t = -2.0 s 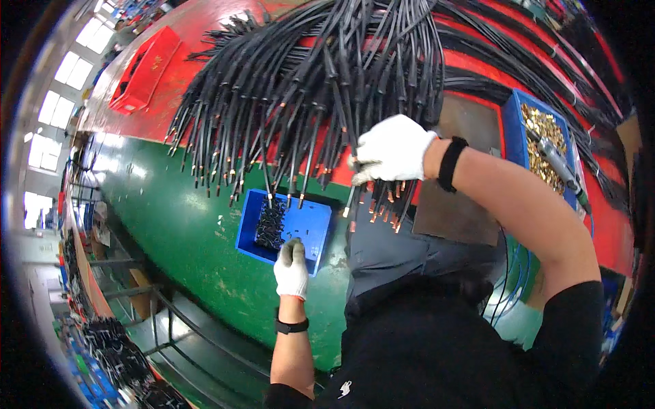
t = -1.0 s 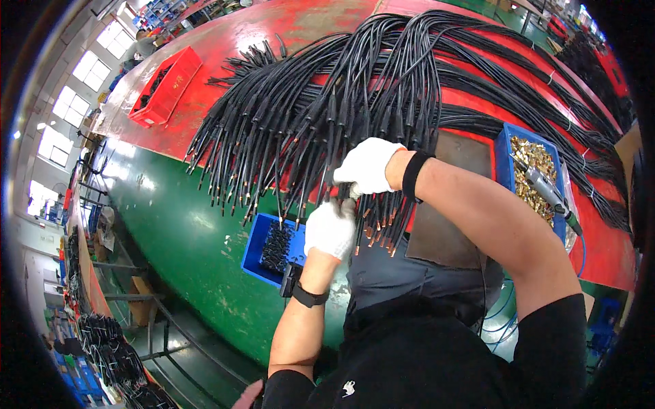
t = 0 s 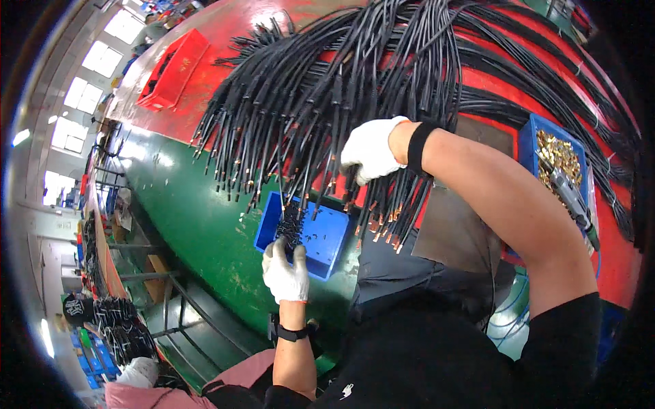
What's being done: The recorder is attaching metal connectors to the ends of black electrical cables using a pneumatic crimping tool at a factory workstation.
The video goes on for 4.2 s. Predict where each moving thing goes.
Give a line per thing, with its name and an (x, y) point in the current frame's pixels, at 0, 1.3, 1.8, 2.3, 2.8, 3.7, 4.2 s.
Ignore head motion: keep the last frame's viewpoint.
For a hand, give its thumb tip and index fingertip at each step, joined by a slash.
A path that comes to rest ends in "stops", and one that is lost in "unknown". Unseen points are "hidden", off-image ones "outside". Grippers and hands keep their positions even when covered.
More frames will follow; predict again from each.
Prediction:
left hand: (293, 245)/(280, 239) (368, 180)/(358, 191) (351, 212)/(331, 208) (331, 217)/(339, 221) (340, 151)/(345, 155) (289, 247)/(293, 250) (318, 224)/(310, 220)
right hand: (363, 185)/(347, 171) (366, 178)/(365, 168) (357, 180)/(352, 169) (355, 181)/(352, 168) (332, 143)/(359, 161) (327, 157)/(355, 167) (360, 181)/(345, 165)

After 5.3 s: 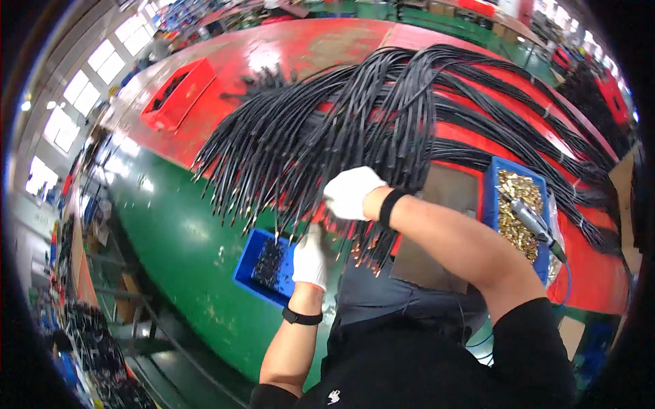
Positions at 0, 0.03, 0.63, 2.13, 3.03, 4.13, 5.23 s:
left hand: (316, 223)/(331, 232) (314, 220)/(330, 230) (330, 225)/(334, 237) (263, 215)/(257, 209) (276, 239)/(283, 232) (311, 217)/(304, 223) (283, 247)/(302, 254)
right hand: (336, 203)/(341, 200) (337, 204)/(340, 202) (340, 209)/(344, 202) (323, 158)/(317, 151) (323, 180)/(304, 173) (319, 211)/(316, 202) (331, 222)/(306, 203)

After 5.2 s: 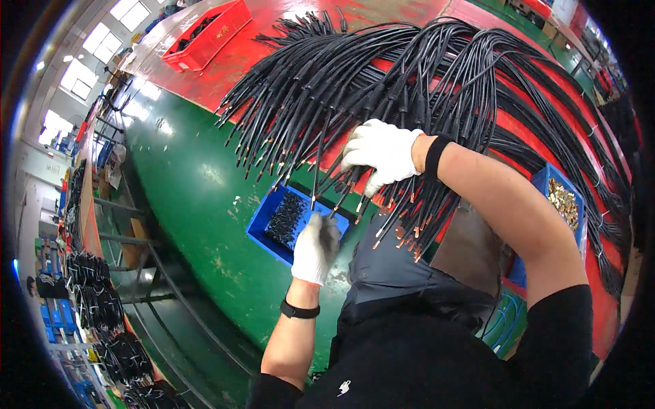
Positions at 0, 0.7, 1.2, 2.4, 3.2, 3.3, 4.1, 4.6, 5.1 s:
black cable: hidden hidden hidden hidden hidden hidden (325, 175) (337, 180) (337, 187)
left hand: (312, 212)/(331, 223) (292, 227)/(280, 220) (339, 186)/(334, 175) (357, 191)/(349, 194) (354, 201)/(350, 215) (326, 231)/(328, 248) (327, 196)/(324, 198) (335, 211)/(329, 209) (334, 244)/(326, 252)
right hand: (371, 193)/(346, 168) (362, 173)/(357, 169) (354, 172)/(350, 164) (366, 180)/(358, 172) (361, 182)/(357, 171) (359, 182)/(355, 173) (348, 182)/(326, 164) (345, 184)/(331, 169) (343, 185)/(335, 170)

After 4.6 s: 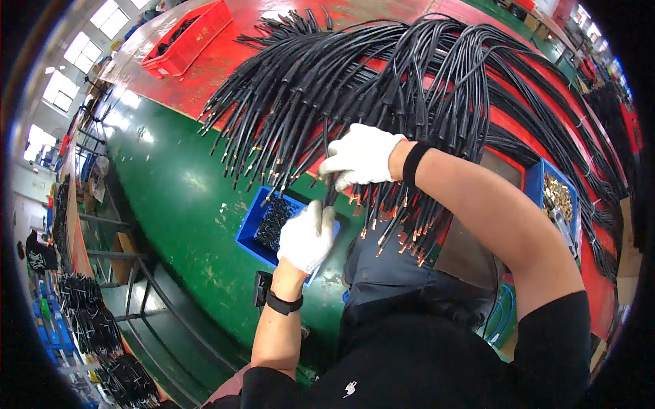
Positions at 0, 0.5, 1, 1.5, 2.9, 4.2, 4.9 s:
metal fixture plate: (475, 240) (475, 240) (475, 240) (475, 240) (475, 240) (487, 223) (486, 218)
left hand: (332, 217)/(325, 215) (333, 251)/(325, 259) (303, 188)/(296, 176) (310, 171)/(311, 188) (428, 195)/(435, 186) (422, 268)/(456, 242) (432, 267)/(465, 238)
right hand: (341, 189)/(325, 173) (340, 190)/(330, 174) (322, 169)/(323, 150) (319, 171)/(320, 161) (431, 290)/(430, 287) (485, 270)/(465, 275) (488, 270)/(468, 279)

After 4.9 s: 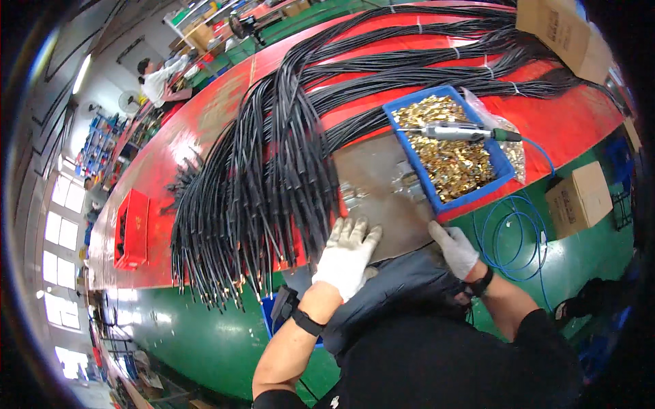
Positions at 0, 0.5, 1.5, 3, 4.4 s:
left hand: (372, 269)/(374, 229) (301, 228)/(306, 211) (345, 201)/(346, 191) (345, 218)/(344, 212) (329, 200)/(335, 184)
right hand: (429, 227)/(424, 247) (368, 238)/(374, 232) (473, 139)/(472, 136) (368, 190)/(365, 181) (362, 179)/(355, 180)

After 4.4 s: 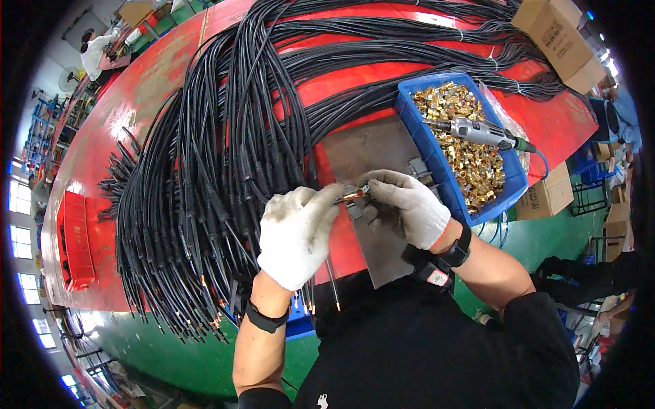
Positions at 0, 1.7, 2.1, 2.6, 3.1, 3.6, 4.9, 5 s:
pneumatic tool with blue hose: (483, 134) (483, 134) (483, 134) (486, 136) (484, 128) (535, 100) (332, 142) (327, 135)
brass connector: (360, 191) (351, 196) (349, 199) (355, 196) (355, 192) (354, 197) hidden hidden
black cable: (322, 196) (314, 196) (315, 190) (320, 185) (324, 180) (320, 189) (317, 199) (317, 200)
left hand: (328, 212)/(336, 191) (335, 209)/(336, 200) (331, 212)/(336, 200) (336, 209)/(337, 201) (341, 205)/(339, 199) (334, 210)/(336, 202) stops
right hand: (372, 184)/(356, 182) (360, 191)/(356, 185) (354, 195)/(354, 185) (505, 138)/(497, 152) (497, 112)/(491, 122) (575, 71)/(552, 64) (311, 213)/(298, 182) (305, 200)/(292, 155)

